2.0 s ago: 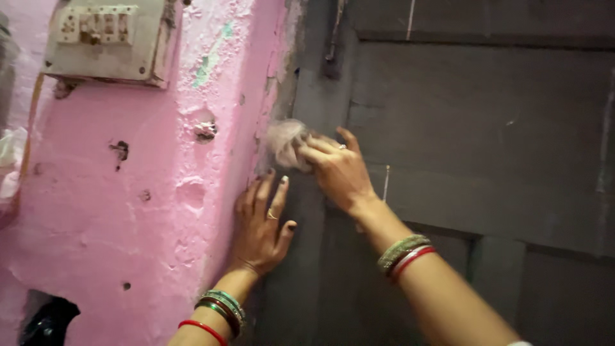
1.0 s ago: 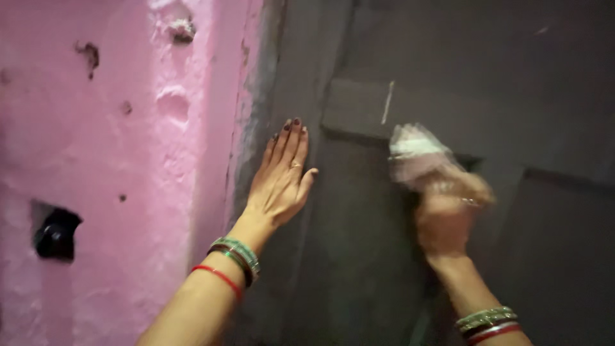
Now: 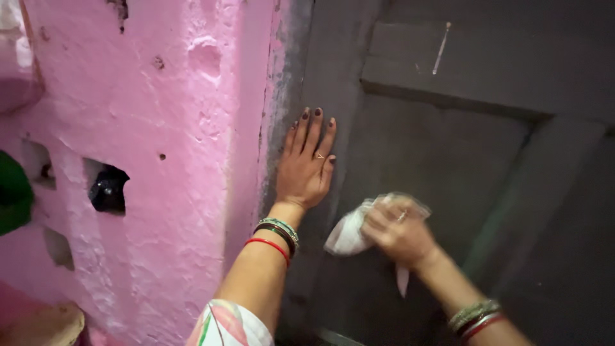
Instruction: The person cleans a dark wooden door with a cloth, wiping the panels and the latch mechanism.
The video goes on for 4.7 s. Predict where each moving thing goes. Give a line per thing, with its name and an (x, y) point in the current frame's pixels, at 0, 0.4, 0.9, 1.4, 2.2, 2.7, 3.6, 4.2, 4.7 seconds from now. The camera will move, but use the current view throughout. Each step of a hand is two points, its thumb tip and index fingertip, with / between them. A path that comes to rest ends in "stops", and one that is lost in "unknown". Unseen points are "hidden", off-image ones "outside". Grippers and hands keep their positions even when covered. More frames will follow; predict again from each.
white cloth: (365, 223) (347, 157) (378, 89) (499, 126) (454, 201) (373, 108) (335, 156) (416, 211) (432, 195)
left hand: (331, 157)/(333, 119) (327, 164)/(328, 132) (328, 163)/(333, 123) (337, 166)/(330, 123) (343, 170)/(332, 125) (327, 163)/(316, 124) (318, 166)/(308, 131) (329, 171)/(337, 137) (330, 170)/(337, 136)
right hand: (374, 229)/(365, 226) (356, 188)/(350, 178) (383, 139)/(373, 117) (497, 166)/(499, 158) (456, 228)/(462, 226) (377, 154)/(361, 126) (348, 179)/(336, 171) (412, 212)/(413, 208) (442, 207)/(438, 193)

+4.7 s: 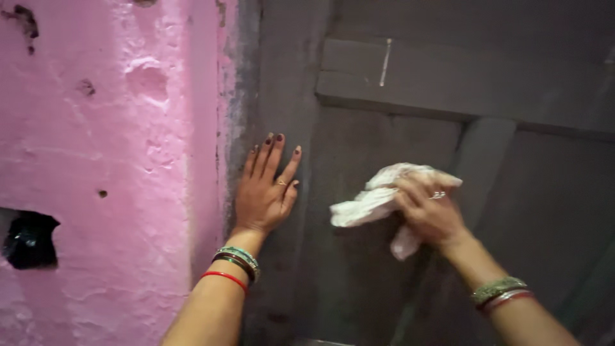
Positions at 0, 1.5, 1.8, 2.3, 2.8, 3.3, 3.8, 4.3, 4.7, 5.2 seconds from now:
white cloth: (389, 192) (519, 156) outside outside outside (497, 231) (540, 174) (599, 207) (606, 287) outside
left hand: (295, 181)/(299, 147) (496, 172)/(507, 133) (499, 175)/(503, 136) (503, 183)/(496, 142) (504, 185)/(495, 144) (495, 191)/(485, 149) (468, 231)/(474, 201) (466, 227)/(470, 198) (535, 219)/(548, 177) (549, 221)/(557, 178)
right hand: (399, 202)/(394, 190) (522, 172)/(528, 152) (586, 182)/(610, 153) (591, 164)/(607, 152) (594, 170)/outside (472, 245)/(491, 221) (537, 186)/(554, 165) (613, 208)/outside (603, 268)/outside outside

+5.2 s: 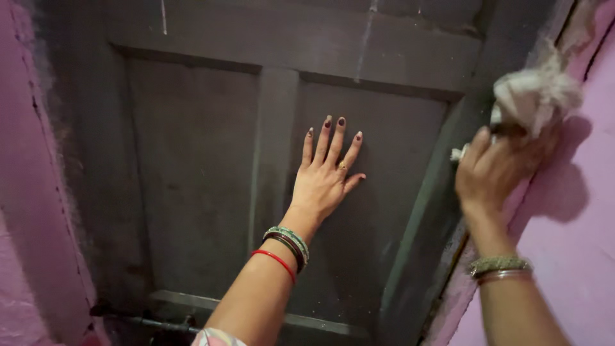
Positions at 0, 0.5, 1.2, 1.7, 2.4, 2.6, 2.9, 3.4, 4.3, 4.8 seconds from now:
white cloth: (534, 96) (432, 129) (361, 125) (307, 262) (312, 268) (338, 158) (305, 148) (369, 112) (350, 17) outside
left hand: (363, 176)/(361, 131) (363, 175)/(360, 130) (291, 188)/(289, 149) (270, 246)/(286, 177) (268, 250)/(269, 185) (275, 226)/(273, 153) (285, 221)/(271, 149) (291, 188)/(283, 120) (305, 44)/outside outside
right hand: (484, 135)/(538, 118) (419, 148)/(432, 125) (378, 146)/(371, 129) (311, 266)/(302, 261) (329, 282)/(312, 272) (345, 170)/(340, 164) (309, 174)/(304, 156) (380, 135)/(381, 116) (370, 70)/(358, 49) (369, 32)/outside

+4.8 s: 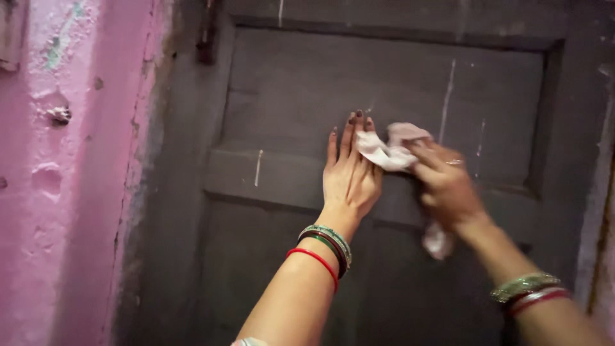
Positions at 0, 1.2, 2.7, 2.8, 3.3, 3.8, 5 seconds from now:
white cloth: (399, 152) (357, 67) (243, 43) (237, 38) (199, 151) (151, 164) (174, 277)
left hand: (376, 159)/(368, 120) (355, 123)/(344, 91) (234, 114)/(212, 76) (227, 111)/(201, 76) (202, 150)/(181, 117) (176, 190)/(153, 162) (147, 299)/(134, 254)
right hand: (429, 185)/(412, 161) (363, 94)/(355, 70) (261, 78)/(246, 45) (252, 76)/(236, 36) (230, 166)/(210, 149) (183, 179)/(169, 164) (153, 315)/(144, 296)

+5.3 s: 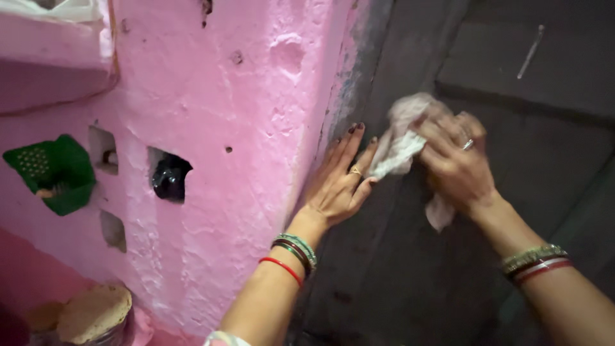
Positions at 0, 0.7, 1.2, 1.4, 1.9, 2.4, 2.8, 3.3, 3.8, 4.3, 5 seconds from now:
white cloth: (408, 133) (446, 104) (408, 243) (450, 108) (548, 147) (568, 188) (577, 284) outside outside outside (596, 299)
left hand: (373, 179)/(373, 137) (397, 220)/(369, 171) (400, 215)/(389, 168) (417, 194)/(407, 149) (426, 183)/(409, 143) (471, 217)/(473, 173) outside (613, 254)/(612, 196) (610, 265)/(607, 214) (600, 264)/(600, 214) (539, 297)/(574, 252)
right hand: (427, 154)/(415, 145) (457, 139)/(455, 121) (406, 258)/(403, 244) (449, 138)/(449, 124) (566, 157)/(565, 159) (603, 203)/(609, 186) (568, 297)/(584, 279) outside outside outside outside/(601, 303)

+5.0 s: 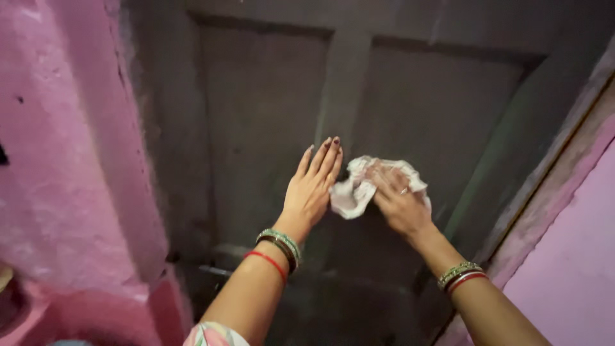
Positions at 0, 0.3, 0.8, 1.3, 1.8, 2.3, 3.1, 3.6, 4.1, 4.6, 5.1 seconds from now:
white cloth: (370, 183) (363, 126) (347, 189) (328, 263) (384, 275) (414, 277) (332, 271) (287, 260) (231, 236) (271, 261) (248, 252)
left hand: (327, 188)/(337, 147) (331, 201)/(330, 152) (346, 213)/(339, 183) (332, 278)/(326, 254) (335, 282)/(321, 254) (337, 284)/(322, 256) (322, 291)/(317, 262) (266, 264)/(254, 241) (230, 259)/(210, 244) (222, 257)/(200, 240) (216, 254)/(196, 237)
right hand: (385, 200)/(373, 185) (382, 138)/(371, 127) (355, 190)/(356, 178) (339, 268)/(334, 258) (360, 269)/(361, 261) (403, 266)/(402, 261) (328, 273)/(325, 263) (288, 269)/(275, 264) (224, 250)/(218, 245) (275, 269)/(266, 263) (243, 262)/(247, 255)

